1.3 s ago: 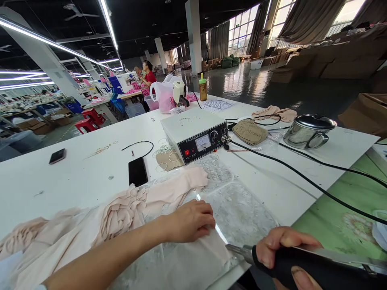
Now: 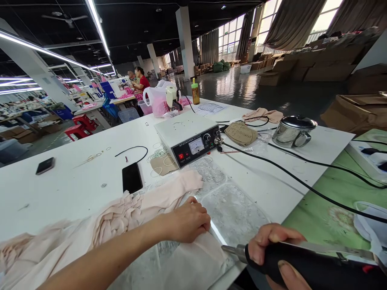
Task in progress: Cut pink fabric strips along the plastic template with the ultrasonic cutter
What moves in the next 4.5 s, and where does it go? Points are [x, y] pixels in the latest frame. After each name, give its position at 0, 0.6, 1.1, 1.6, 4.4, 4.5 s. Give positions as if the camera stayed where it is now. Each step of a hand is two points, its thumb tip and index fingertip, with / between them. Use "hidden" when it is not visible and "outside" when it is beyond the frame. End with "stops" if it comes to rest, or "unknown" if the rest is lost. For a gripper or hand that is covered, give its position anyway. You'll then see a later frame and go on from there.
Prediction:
black ultrasonic cutter with metal tip: [305, 265] [288, 254] [274, 246] [270, 242] hidden [263, 242]
sheer pink fabric piece: [196, 259] [198, 260] [199, 259] [199, 259] [206, 262] [206, 262]
left hand: [203, 227]/[202, 233] [203, 228]/[201, 233] [204, 228]/[201, 234] [204, 228]/[201, 234] [202, 254]/[209, 247] [201, 255]/[209, 246]

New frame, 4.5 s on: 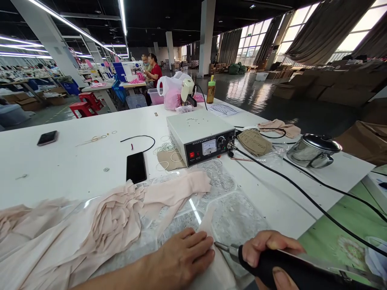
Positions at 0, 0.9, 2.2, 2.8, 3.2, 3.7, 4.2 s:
black ultrasonic cutter with metal tip: [296, 272] [303, 266] [297, 233] [296, 230] [294, 228] [291, 227] [293, 234]
sheer pink fabric piece: [212, 272] [216, 268] [204, 258] stops
left hand: [208, 264]/[215, 255] [209, 263]/[216, 257] [210, 242]/[212, 228] [209, 246]/[211, 234] [211, 247]/[210, 240] [211, 246]/[208, 243] [210, 243]/[208, 243]
right hand: [275, 257]/[273, 249] [270, 243]/[271, 241] [259, 212]/[260, 209] [263, 212]/[261, 207] [263, 211]/[261, 206] [265, 213]/[262, 207] [267, 220]/[262, 215]

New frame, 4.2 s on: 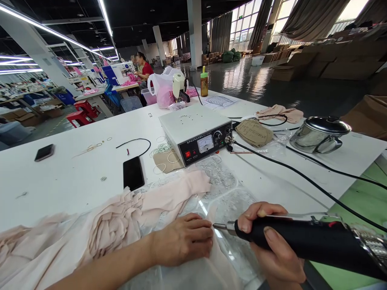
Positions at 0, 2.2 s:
black ultrasonic cutter with metal tip: [301, 240] [284, 256]
sheer pink fabric piece: [209, 266] [202, 272]
right hand: [270, 225]/[264, 218] [274, 246]/[270, 239]

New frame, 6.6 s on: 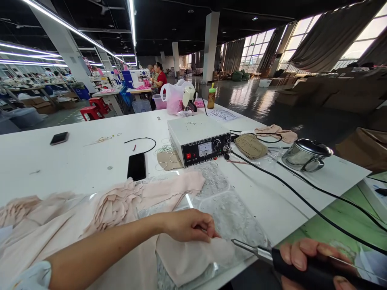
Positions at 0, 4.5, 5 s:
sheer pink fabric piece: [192, 255] [179, 270] [180, 273]
left hand: [208, 243]/[206, 242] [202, 250]/[207, 246] [201, 252]/[208, 245]

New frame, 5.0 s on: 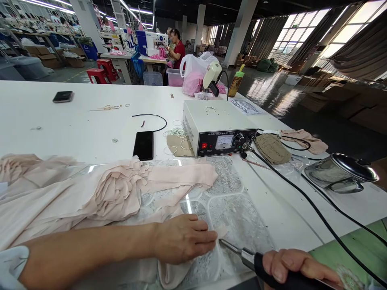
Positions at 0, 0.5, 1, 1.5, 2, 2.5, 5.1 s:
black ultrasonic cutter with metal tip: hidden hidden [308, 283] [318, 286] outside [336, 289] hidden
sheer pink fabric piece: [180, 267] [181, 266] [179, 267] [179, 263] [178, 245] [177, 247] [178, 258]
left hand: [205, 251]/[213, 245] [207, 250]/[212, 245] [200, 253]/[201, 249] [200, 248]/[193, 247] [201, 251]/[199, 242] [199, 252]/[195, 243] [197, 253]/[199, 250]

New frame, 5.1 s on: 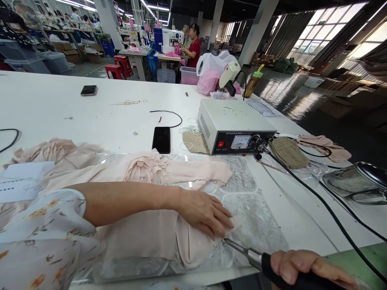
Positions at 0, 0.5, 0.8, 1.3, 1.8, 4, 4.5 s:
black ultrasonic cutter with metal tip: hidden hidden hidden [352, 282] [335, 265] hidden hidden
sheer pink fabric piece: [195, 242] [203, 248] [212, 245] [222, 241] [218, 242] [215, 237] [215, 236]
left hand: [213, 240]/[215, 238] [209, 246]/[215, 235] [216, 236]/[220, 227] [222, 235]/[224, 225] [220, 234]/[223, 224] [219, 229]/[219, 227] [220, 228]/[219, 228]

